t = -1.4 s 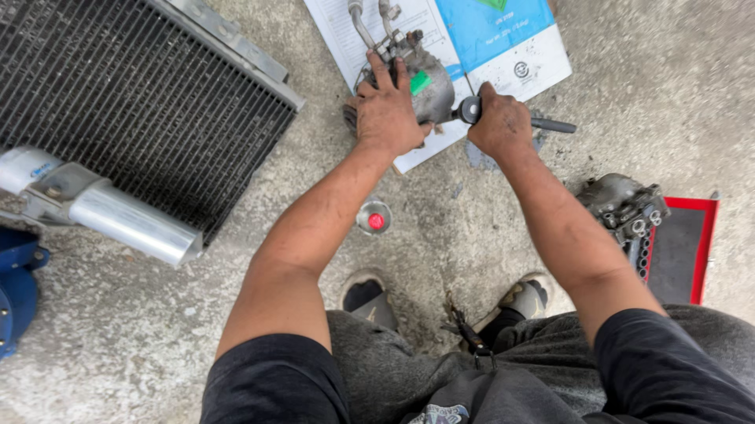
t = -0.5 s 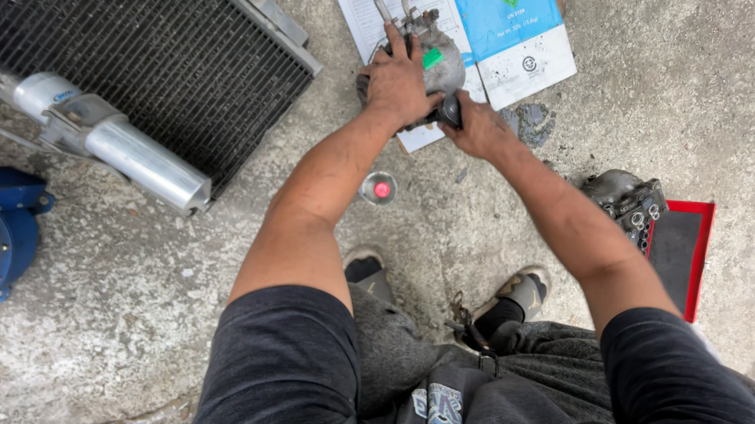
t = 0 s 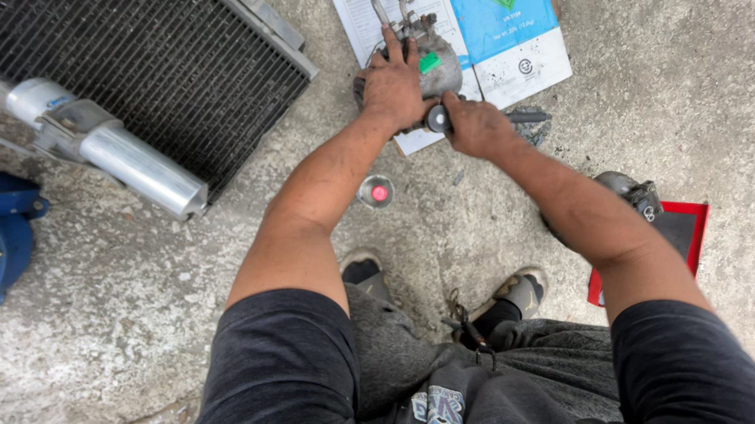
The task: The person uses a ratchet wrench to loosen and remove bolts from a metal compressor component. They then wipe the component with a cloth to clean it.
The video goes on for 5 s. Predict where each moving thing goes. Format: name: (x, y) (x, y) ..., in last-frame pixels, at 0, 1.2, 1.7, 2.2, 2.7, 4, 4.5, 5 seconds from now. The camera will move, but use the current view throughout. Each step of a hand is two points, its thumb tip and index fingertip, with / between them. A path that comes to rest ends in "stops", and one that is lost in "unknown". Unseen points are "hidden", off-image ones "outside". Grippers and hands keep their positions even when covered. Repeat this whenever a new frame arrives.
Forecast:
metal compressor with green tape: (427, 71) (426, 81) (419, 86) (427, 97) (433, 97) (429, 95) (427, 97) (424, 103)
ratchet wrench: (486, 118) (466, 142) (465, 143) (459, 177) (436, 192) (495, 149) (503, 164) (493, 180)
left hand: (435, 106)/(409, 36) (426, 120)/(410, 48) (387, 77)/(372, 59) (381, 63)/(385, 66) (391, 55)/(395, 62) (388, 51)/(389, 59) (384, 59)/(386, 65) (372, 70)/(378, 74)
right hand: (445, 128)/(447, 104) (487, 157)/(503, 161) (485, 155)/(496, 167) (475, 191)/(481, 209) (445, 209)/(444, 230) (468, 110)/(477, 121) (495, 169)/(491, 183) (511, 200)/(506, 215)

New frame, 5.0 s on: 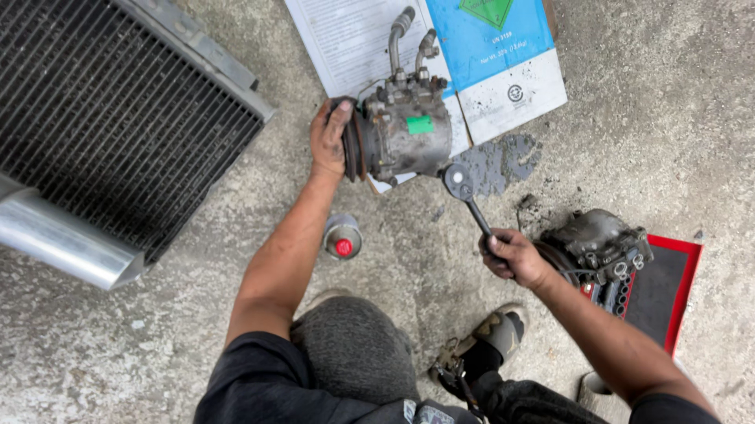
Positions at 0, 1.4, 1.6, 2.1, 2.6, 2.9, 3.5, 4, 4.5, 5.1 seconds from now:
metal compressor with green tape: (401, 135) (404, 133) (403, 134) (392, 143) (398, 139) (405, 135) (406, 134) (408, 137) (409, 142) (422, 156)
ratchet wrench: (477, 214) (491, 203) (490, 209) (475, 224) (469, 215) (477, 170) (421, 176) (464, 195) (456, 217) (441, 237)
black socket: (440, 172) (448, 166) (444, 168) (430, 183) (435, 178) (453, 170) hidden hidden (402, 196) (399, 204)
left hand: (342, 100)/(350, 102) (345, 86)/(358, 93) (341, 91)/(353, 91) (327, 114)/(341, 113) (333, 106)/(346, 111) (343, 91)/(355, 101) (345, 86)/(360, 93) (348, 90)/(360, 95) (346, 124)/(352, 115) (357, 117)/(362, 122)
right hand: (493, 238)/(488, 252) (480, 214)/(488, 219) (492, 236)/(495, 248) (492, 248)/(491, 259) (465, 242)/(470, 243) (464, 159)/(458, 161) (396, 167)/(402, 156) (471, 222)/(491, 227) (474, 238)/(492, 247) (447, 259)/(455, 259)

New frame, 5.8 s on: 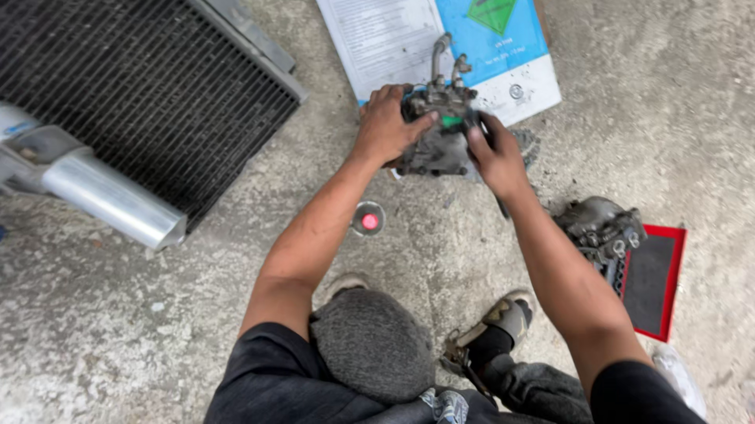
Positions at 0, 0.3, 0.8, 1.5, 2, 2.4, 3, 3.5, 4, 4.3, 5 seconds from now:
metal compressor with green tape: (436, 132) (437, 137) (440, 137) (417, 130) (413, 130) (415, 130) (416, 129) (412, 132) (411, 130) (414, 135) (426, 134)
ratchet wrench: (486, 153) (457, 92) (482, 90) (463, 90) (459, 98) (489, 90) (506, 90) (527, 72) (509, 79) (506, 86) (523, 100)
black socket: hidden hidden hidden hidden hidden hidden (479, 93) (467, 96) (456, 97) (455, 103) (475, 110)
left hand: (427, 114)/(403, 91) (434, 123)/(410, 95) (431, 120)/(416, 96) (458, 172)/(452, 162) (454, 170)/(448, 161) (462, 165)/(458, 154) (458, 175)/(450, 166) (455, 173)/(450, 163) (455, 174)/(450, 163) (460, 176)/(453, 164) (466, 180)/(460, 170)
right hand: (467, 130)/(472, 112) (437, 93)/(448, 61) (429, 101)/(436, 52) (465, 97)/(488, 97) (463, 106)/(484, 110) (416, 88)/(435, 59) (493, 76)/(486, 79) (457, 102)/(463, 73) (512, 79)/(530, 78) (520, 65)/(536, 83) (523, 93)/(540, 102)

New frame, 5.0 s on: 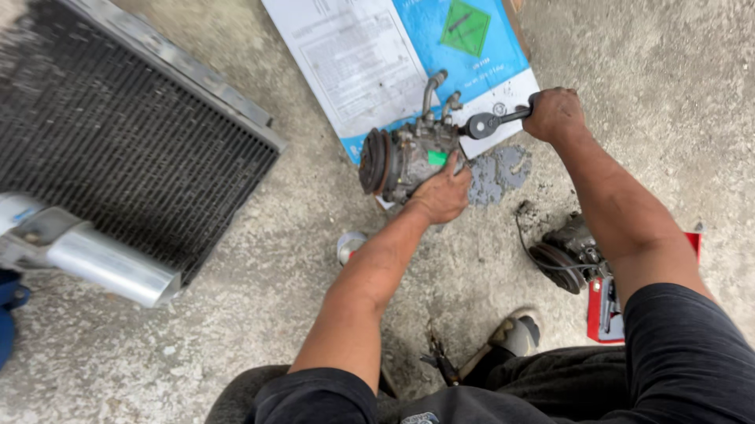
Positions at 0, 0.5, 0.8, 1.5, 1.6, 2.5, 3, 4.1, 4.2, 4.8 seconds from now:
metal compressor with green tape: (415, 159) (421, 160) (415, 157) (418, 197) (414, 188) (401, 151) (405, 162) (415, 166) stops
ratchet wrench: (510, 117) (594, 153) (653, 335) (668, 288) (664, 280) (514, 180) (474, 226) (481, 208) (482, 202) (479, 147)
black socket: (462, 131) (564, 160) (618, 331) (637, 279) (631, 273) hidden hidden (454, 153) hidden hidden
left hand: (459, 202)/(453, 190) (443, 92)/(425, 80) (458, 65)/(430, 63) (442, 113)/(428, 122) (427, 105)/(416, 112) (444, 114)/(426, 111) (470, 125)/(446, 119) (486, 104)/(459, 115) (486, 105)/(460, 115) (483, 102)/(457, 101)
right hand: (508, 110)/(528, 117) (558, 181)/(584, 148) (603, 348)/(625, 330) (627, 294)/(647, 275) (620, 288)/(650, 259) (505, 196)/(507, 174) (437, 223)/(450, 211) (478, 144)/(464, 162) (468, 138)/(460, 158) (463, 132)/(461, 139)

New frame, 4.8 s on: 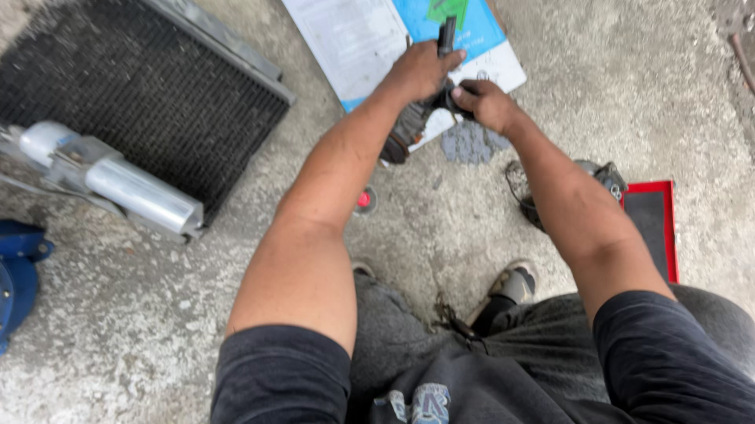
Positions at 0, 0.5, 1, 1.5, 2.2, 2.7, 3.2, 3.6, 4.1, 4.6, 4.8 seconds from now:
ratchet wrench: (467, 99) (479, 136) (476, 90) (490, 137) (477, 173) (494, 132) (603, 101) (668, 191) (594, 231) (621, 235) (621, 235)
black socket: hidden hidden hidden (494, 89) (499, 111) (499, 56) outside (405, 45) (408, 63) (540, 36) (491, 41)
left hand: (468, 52)/(446, 60) (463, 55)/(443, 65) (464, 54)/(438, 32) (485, 103)/(488, 80) (495, 128)/(507, 98) (496, 74)/(505, 53) (416, 4)/outside (410, 64)/(410, 38) (415, 84)/(412, 55) (533, 60)/(535, 25) (480, 57)/(472, 28)
right hand: (453, 83)/(451, 96) (467, 65)/(456, 96) (468, 50)/(470, 88) (543, 81)/(490, 108) (549, 131)/(495, 134) (540, 76)/(512, 90) (631, 60)/(588, 87) (635, 203)/(674, 190) (589, 239)/(607, 226) (575, 49)/(559, 58) (474, 49)/(477, 51)

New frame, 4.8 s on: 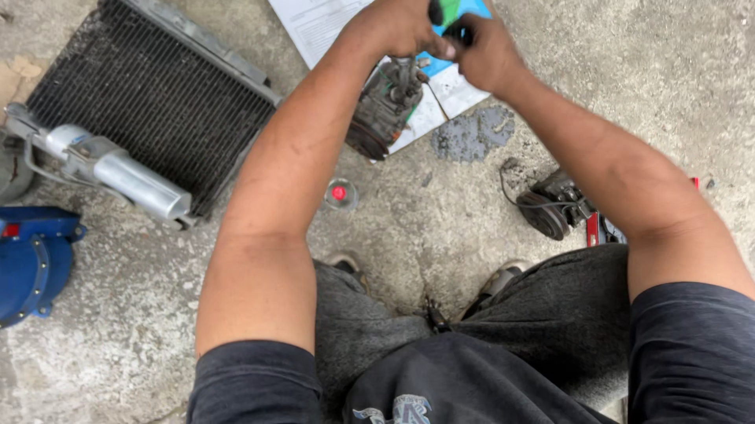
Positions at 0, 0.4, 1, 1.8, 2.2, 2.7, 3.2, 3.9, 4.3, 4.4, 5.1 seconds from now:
black socket: (460, 35) (429, 86) (425, 93) (428, 90) (427, 91) (425, 91) (422, 90) (418, 92) stops
left hand: (449, 51)/(441, 23) (444, 35)/(425, 14) (446, 36)/(423, 18) (440, 39)/(419, 14) (439, 42)/(420, 25) (433, 54)/(419, 12) (435, 29)/(415, 18) (427, 28)/(408, 13) (431, 30)/(411, 18) (430, 29)/(410, 17) (426, 32)/(407, 25)
right hand: (441, 45)/(449, 46) (417, 100)/(430, 88) (413, 107)/(429, 81) (407, 106)/(441, 81) (410, 99)/(432, 96) (400, 96)/(429, 93) (410, 104)/(421, 85) (406, 103)/(424, 87) (407, 104)/(423, 88) (410, 102)/(420, 84) (408, 105)/(423, 82)

